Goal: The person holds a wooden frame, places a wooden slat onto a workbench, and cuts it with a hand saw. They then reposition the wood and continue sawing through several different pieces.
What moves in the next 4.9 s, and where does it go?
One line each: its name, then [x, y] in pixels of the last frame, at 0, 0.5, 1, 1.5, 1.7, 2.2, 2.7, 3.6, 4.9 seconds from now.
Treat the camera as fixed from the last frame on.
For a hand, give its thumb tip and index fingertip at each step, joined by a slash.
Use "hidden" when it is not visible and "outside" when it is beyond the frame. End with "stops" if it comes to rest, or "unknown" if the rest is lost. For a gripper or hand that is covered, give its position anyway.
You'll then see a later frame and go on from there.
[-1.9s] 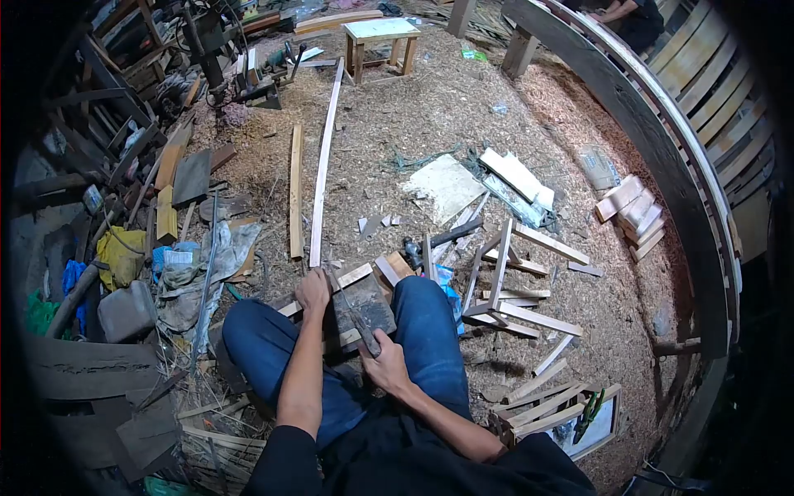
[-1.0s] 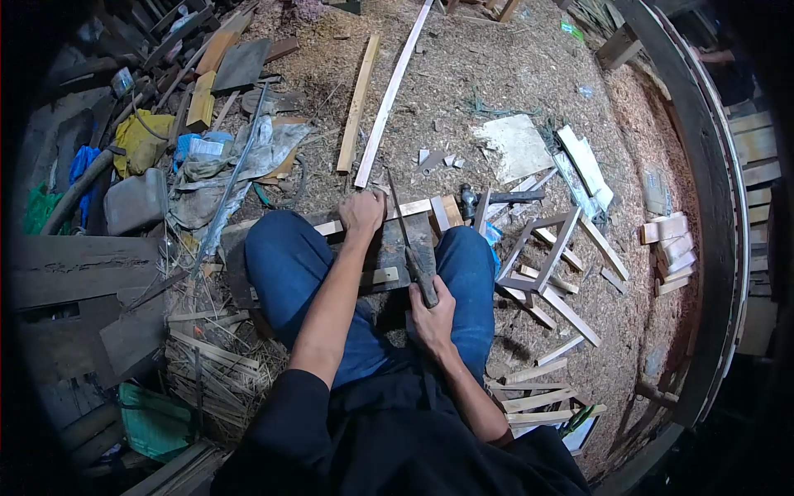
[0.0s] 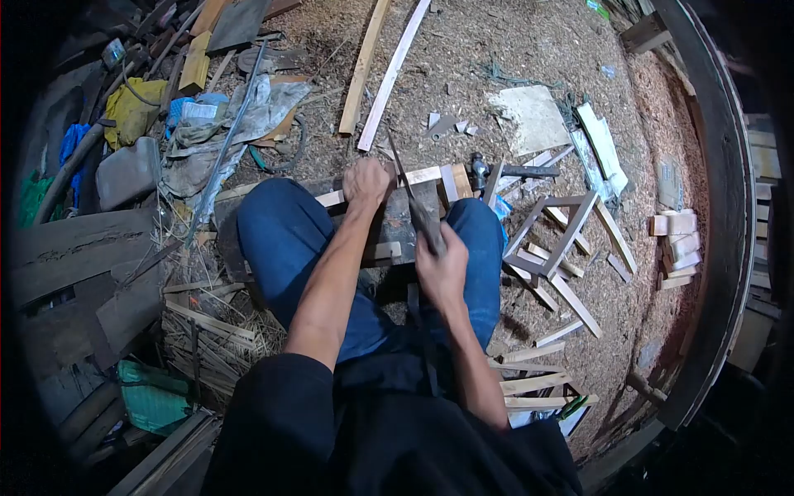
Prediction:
hand saw: [413, 201] [412, 198] [427, 210] [426, 220] [426, 225] [430, 229] [426, 222] [418, 225] [429, 234]
left hand: [384, 163]/[373, 172] [389, 157]/[374, 171] [382, 162]/[374, 171] [388, 156]/[381, 158] [391, 174]/[386, 166] [392, 183]/[388, 172] [392, 187]/[384, 168] [390, 161]/[379, 172] [386, 161]/[376, 171]
right hand: [422, 237]/[429, 234] [422, 234]/[428, 230] [440, 252]/[448, 256] [434, 260]/[443, 263] [438, 264]/[445, 267] [439, 271]/[447, 276] [434, 263]/[441, 263] [424, 266]/[431, 269] [435, 275]/[444, 278]

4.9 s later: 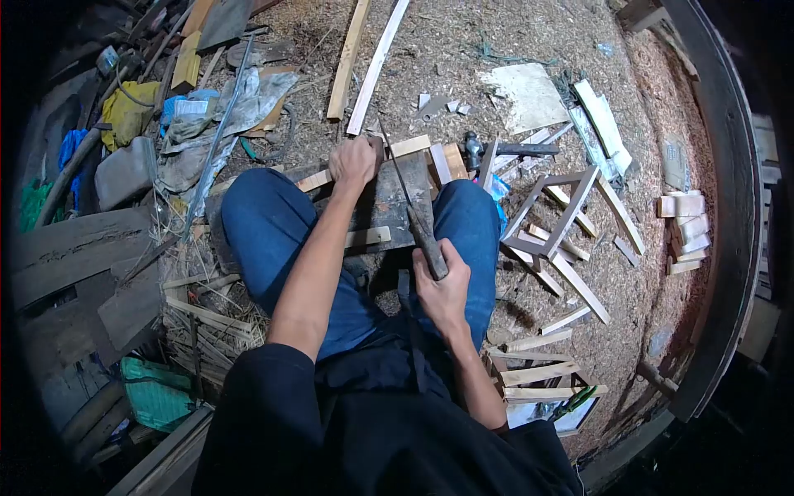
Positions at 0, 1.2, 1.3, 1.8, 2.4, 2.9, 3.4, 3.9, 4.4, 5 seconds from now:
hand saw: [411, 208] [392, 182] [392, 182] [390, 173] [387, 174] [399, 200] [391, 182] [392, 171] stops
right hand: [419, 253]/[429, 256] [405, 219]/[416, 231] [404, 219]/[416, 232] [399, 209]/[413, 215] [397, 210]/[408, 214] [410, 243]/[419, 244] [404, 218]/[409, 214] [404, 211]/[410, 207] [397, 212]/[406, 210] [395, 210]/[406, 206]

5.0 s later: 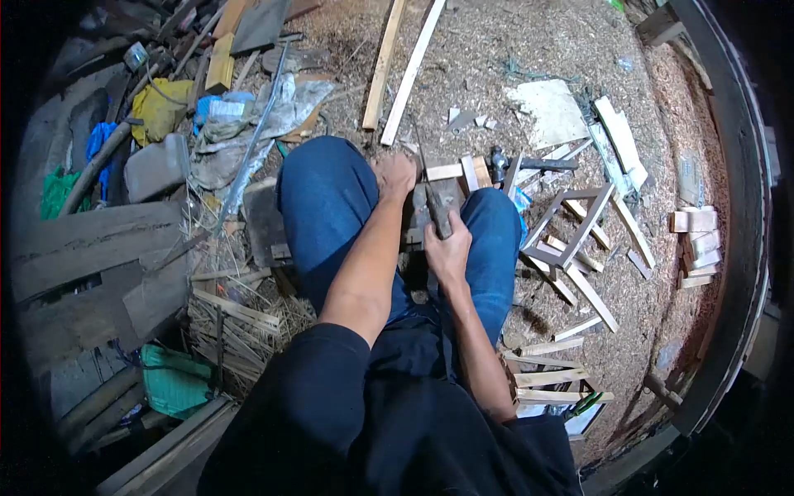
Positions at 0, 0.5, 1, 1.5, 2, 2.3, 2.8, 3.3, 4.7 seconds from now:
hand saw: [428, 186] [426, 177] [427, 175] [435, 172] [428, 160] [427, 151] [427, 135] [420, 148] [427, 149]
short pale wooden slat: [401, 177] [407, 179] [407, 177] [401, 174] [398, 164] [399, 163] [395, 165] [396, 162] [400, 174]
left hand: [411, 156]/[400, 164] [409, 144]/[400, 163] [404, 147]/[398, 165] [408, 151]/[398, 151] [397, 169]/[398, 158] [404, 136]/[396, 151] [401, 138]/[393, 158] [400, 142]/[393, 155] [403, 147]/[393, 167]
right hand: [430, 220]/[440, 217] [427, 214]/[436, 212] [425, 215]/[434, 215] [431, 213]/[443, 209] [429, 204]/[440, 197] [426, 187]/[438, 184] [422, 167]/[431, 168] [415, 182]/[428, 179] [423, 172]/[430, 182]

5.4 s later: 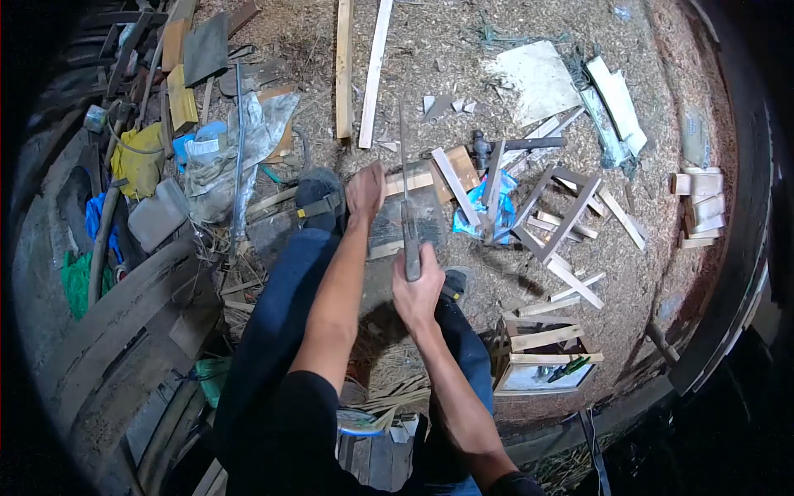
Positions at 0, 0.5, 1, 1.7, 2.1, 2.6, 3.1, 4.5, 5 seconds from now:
hand saw: [407, 208] [405, 219] [401, 209] [395, 205] [389, 204] [412, 223] [391, 202] [392, 210] [406, 251]
right hand: [399, 255]/[411, 256] [411, 259]/[423, 264] [412, 250]/[421, 252] [400, 246]/[409, 243] [389, 245]/[399, 241] [414, 276]/[427, 282] [390, 233]/[403, 227] [395, 246]/[404, 245] [402, 304]/[410, 309]

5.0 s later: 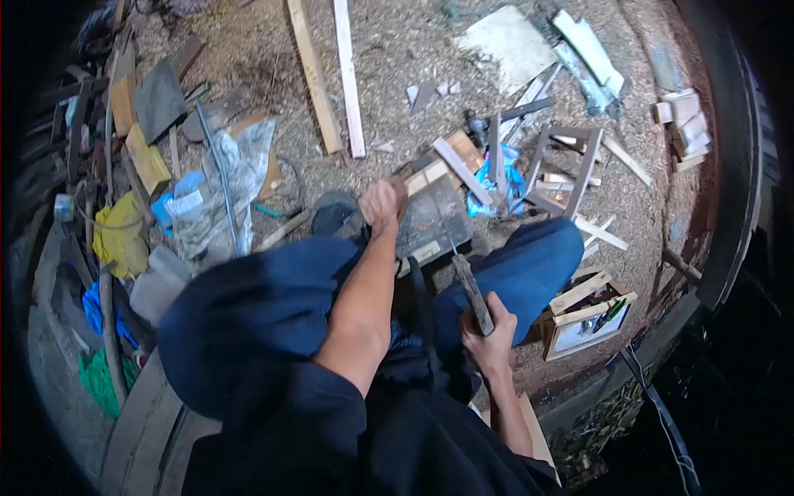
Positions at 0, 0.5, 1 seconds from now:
hand saw: [455, 254] [412, 194] [419, 195]
right hand: [468, 309]/[478, 312] [432, 229]/[442, 229] [429, 226]/[435, 225]

